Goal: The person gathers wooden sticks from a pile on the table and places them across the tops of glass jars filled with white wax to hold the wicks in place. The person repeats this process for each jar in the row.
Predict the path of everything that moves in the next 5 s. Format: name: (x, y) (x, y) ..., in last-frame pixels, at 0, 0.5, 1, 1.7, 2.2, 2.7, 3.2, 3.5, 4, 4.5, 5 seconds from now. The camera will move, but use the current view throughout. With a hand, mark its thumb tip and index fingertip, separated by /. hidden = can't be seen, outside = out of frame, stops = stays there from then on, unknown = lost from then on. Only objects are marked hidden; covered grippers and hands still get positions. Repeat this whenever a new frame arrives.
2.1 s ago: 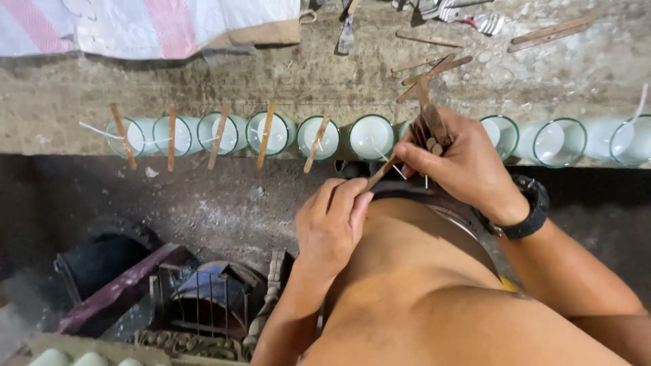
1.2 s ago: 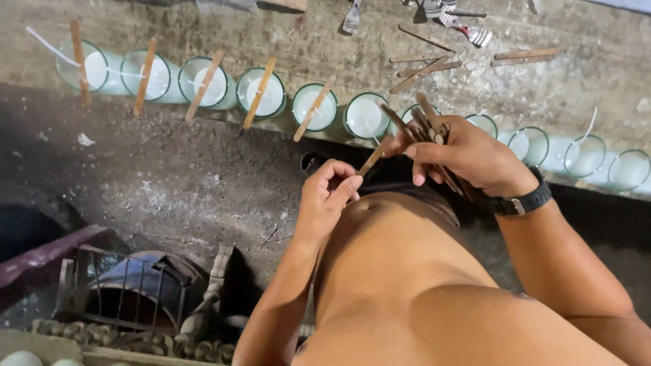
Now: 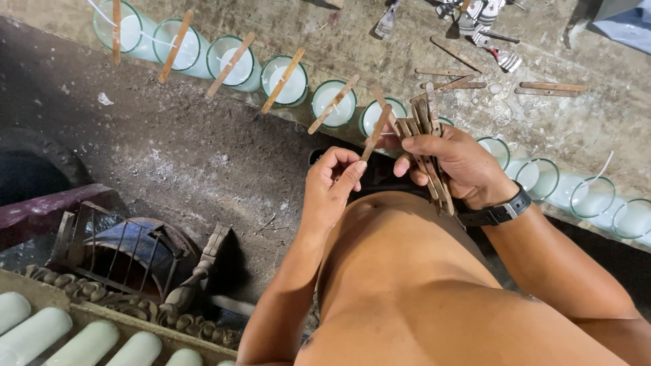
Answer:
bundle of wooden sticks: (427, 150) (424, 151) (422, 151) (424, 150) (424, 151) (423, 151) (422, 151) (424, 152) (433, 147) (507, 149) (549, 144)
flat wooden stick: (376, 133) (376, 132) (378, 129) (374, 126) (376, 126) (379, 126) (376, 125) (381, 128) (387, 139) (462, 143) (497, 138)
left hand: (362, 162)/(360, 165) (360, 160)/(358, 162) (361, 157)/(358, 159) (360, 156)/(359, 158) (360, 155)/(360, 159) (360, 154)/(360, 158) (363, 154)/(363, 159) (368, 157)/(369, 163) (368, 166)/(368, 170) (432, 162)/(437, 161) (457, 165)/(457, 170)
right hand: (404, 150)/(402, 146) (403, 147)/(398, 145) (401, 147)/(398, 145) (402, 148)/(399, 144) (399, 147)/(398, 139) (397, 139)/(395, 131) (397, 142)/(397, 138) (401, 146)/(401, 142) (407, 134)/(405, 135) (470, 135)/(468, 142) (504, 129)/(516, 140)

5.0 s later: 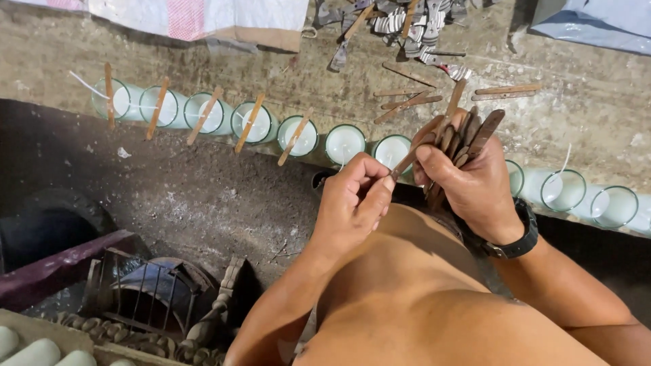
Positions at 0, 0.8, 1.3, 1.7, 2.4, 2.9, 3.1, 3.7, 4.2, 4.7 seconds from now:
bundle of wooden sticks: (458, 153) (467, 82) (592, 38) outside outside outside outside outside (602, 73) (411, 142)
flat wooden stick: (415, 153) (399, 99) (503, 32) (590, 84) (649, 62) (647, 67) (647, 68) (607, 61) (517, 69) (343, 186)
thin dark metal pick: (447, 54) (447, 54) (447, 54) (481, 62) (573, 84) (543, 87) (540, 78) (492, 62) (463, 52) (463, 52)
left hand: (387, 181)/(389, 185) (362, 79)/(375, 72) (413, 34)/(432, 22) (449, 48)/(451, 45) outside outside outside/(640, 74) (568, 48)/(562, 39) (494, 92)/(493, 72) (346, 204)/(333, 200)
right hand: (417, 145)/(431, 153) (440, 62)/(437, 73) (561, 23)/(560, 24) outside outside outside outside outside (563, 61)/(559, 78) (392, 146)/(386, 142)

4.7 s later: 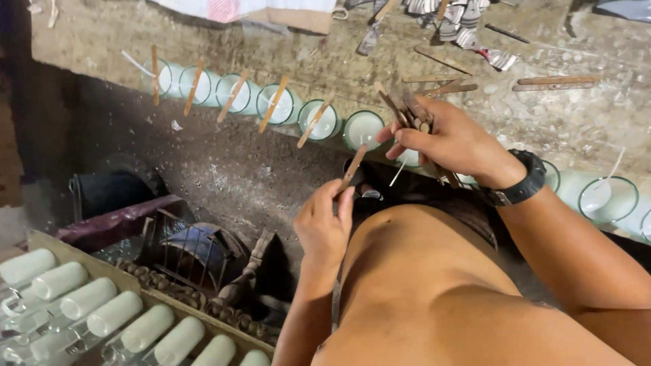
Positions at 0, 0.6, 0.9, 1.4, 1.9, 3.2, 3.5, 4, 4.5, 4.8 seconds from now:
bundle of wooden sticks: (419, 130) (392, 140) (389, 138) (391, 135) (411, 122) (590, 124) (631, 127) outside outside outside
flat wooden stick: (352, 170) (360, 161) (362, 158) (360, 153) (364, 130) (369, 130) stops
flat wooden stick: hidden hidden hidden hidden hidden (600, 68) (631, 70) outside outside outside
thin dark metal pick: (507, 34) (507, 34) (507, 34) (507, 34) (507, 34) (507, 34) (507, 34) (507, 34) (548, 44) (581, 52)
left hand: (352, 189)/(340, 183) (357, 179)/(344, 177) (357, 176)/(345, 174) (356, 172)/(344, 170) (359, 155)/(347, 151) (369, 152)/(353, 143) (476, 130)/(461, 113) (492, 59)/(494, 52) (544, 21)/(535, 25) outside
right hand: (398, 133)/(393, 129) (369, 146)/(365, 142) (364, 144)/(363, 141) (362, 136)/(361, 135) (383, 119)/(383, 114) (609, 76)/(567, 67) (627, 99)/(589, 76) outside outside outside

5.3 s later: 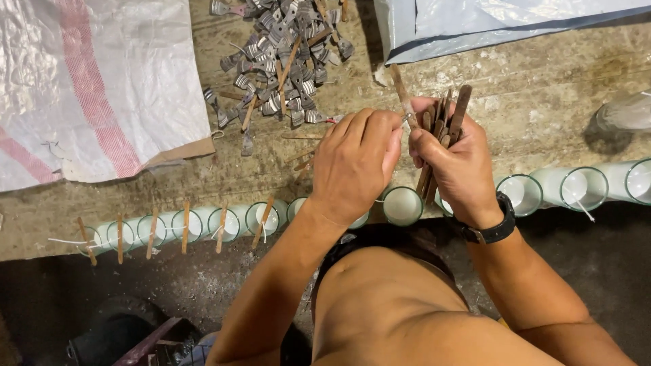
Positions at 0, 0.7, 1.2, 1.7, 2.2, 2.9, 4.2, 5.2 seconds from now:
bundle of wooden sticks: (440, 140) (424, 125) (445, 132) (382, 165) (307, 257) (334, 198) (342, 198) (361, 89)
flat wooden stick: (404, 99) (397, 91) (408, 92) (352, 158) (288, 263) (302, 254) (298, 250) (308, 212)
thin dark metal pick: (404, 119) (364, 106) (343, 100) (348, 96) stops
left hand: (399, 133)/(392, 127) (395, 147)/(393, 139) (330, 113)/(332, 93) (309, 162)/(316, 151) (275, 280)/(275, 269) (282, 279)/(286, 280) (294, 268)/(292, 272) (296, 238)/(296, 233)
right hand: (411, 133)/(414, 108) (413, 129)/(407, 99) (418, 118)/(420, 103) (367, 169)/(344, 155) (291, 258)/(285, 249) (305, 188)/(307, 188) (314, 190)/(317, 188) (352, 98)/(362, 92)

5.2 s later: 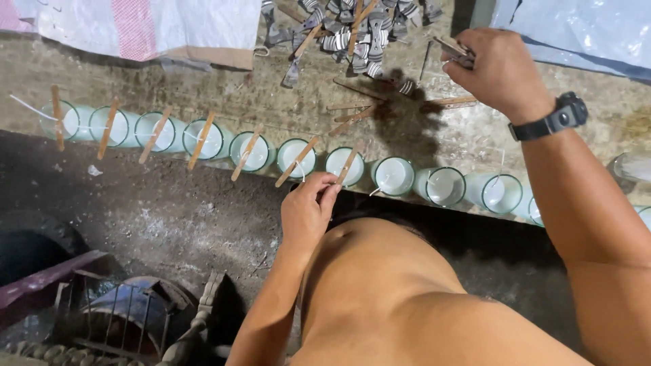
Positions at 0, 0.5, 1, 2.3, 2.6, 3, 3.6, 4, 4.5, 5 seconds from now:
bundle of wooden sticks: (460, 53) (430, 55) (438, 41) (414, 271) (429, 254) (453, 229) (434, 214) (429, 214) (478, 206) (523, 200)
flat wooden stick: hidden hidden hidden hidden (408, 282) (432, 256) (374, 202) (371, 192) (394, 184) (407, 185)
thin dark metal pick: (424, 61) hidden hidden (375, 265) (395, 251) (387, 230) (376, 204) (370, 188) (387, 182) (388, 192)
left hand: (336, 186)/(335, 181) (340, 193)/(328, 179) (326, 230)/(312, 217) (331, 311)/(345, 300) (365, 298)/(371, 289) (423, 267)/(421, 263) (372, 223)/(379, 231) (372, 216)/(377, 220) (389, 209)/(395, 214) (404, 206)/(404, 208)
right hand: (446, 59)/(458, 57) (418, 58)/(445, 55) (428, 52)/(453, 54) (400, 245)/(387, 234) (410, 230)/(413, 225) (428, 211)/(433, 213) (405, 206)/(406, 196) (401, 208)/(400, 191) (448, 194)/(444, 173) (498, 183)/(494, 165)

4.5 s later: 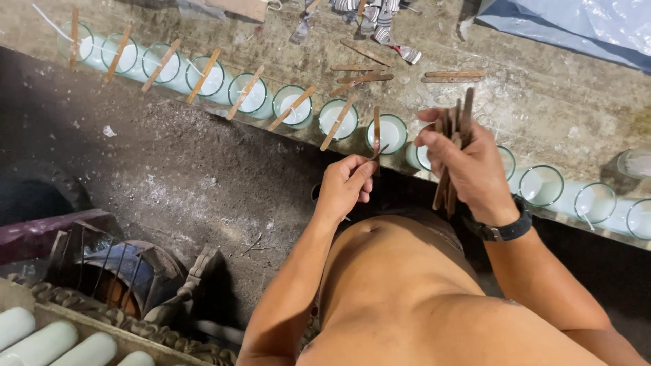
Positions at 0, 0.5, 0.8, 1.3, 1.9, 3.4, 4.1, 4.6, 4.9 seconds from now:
bundle of wooden sticks: (453, 150) (499, 150) (501, 152) (488, 150) (461, 171) (513, 150) (484, 128) (455, 152) (464, 151)
flat wooden stick: (376, 134) (390, 137) (392, 142) (384, 142) (390, 135) stops
flat wooden stick: hidden hidden hidden hidden hidden (450, 165) (422, 129) (418, 131) (415, 140)
thin dark metal pick: (378, 153) (383, 160) (385, 165) (392, 159) (400, 172) hidden (399, 144) stops
left hand: (370, 164)/(377, 170) (385, 161)/(387, 166) (380, 171)/(383, 176) (390, 167)/(391, 175) (396, 172)/(388, 172) (424, 189)/(420, 196) (406, 158)/(411, 168) stops
right hand: (424, 135)/(424, 117) (476, 129)/(475, 114) (480, 128)/(476, 121) (464, 132)/(464, 127) (435, 165)/(433, 160) (493, 125)/(485, 129) (458, 127)/(452, 100) (436, 150)/(423, 130) (436, 143)/(425, 135)

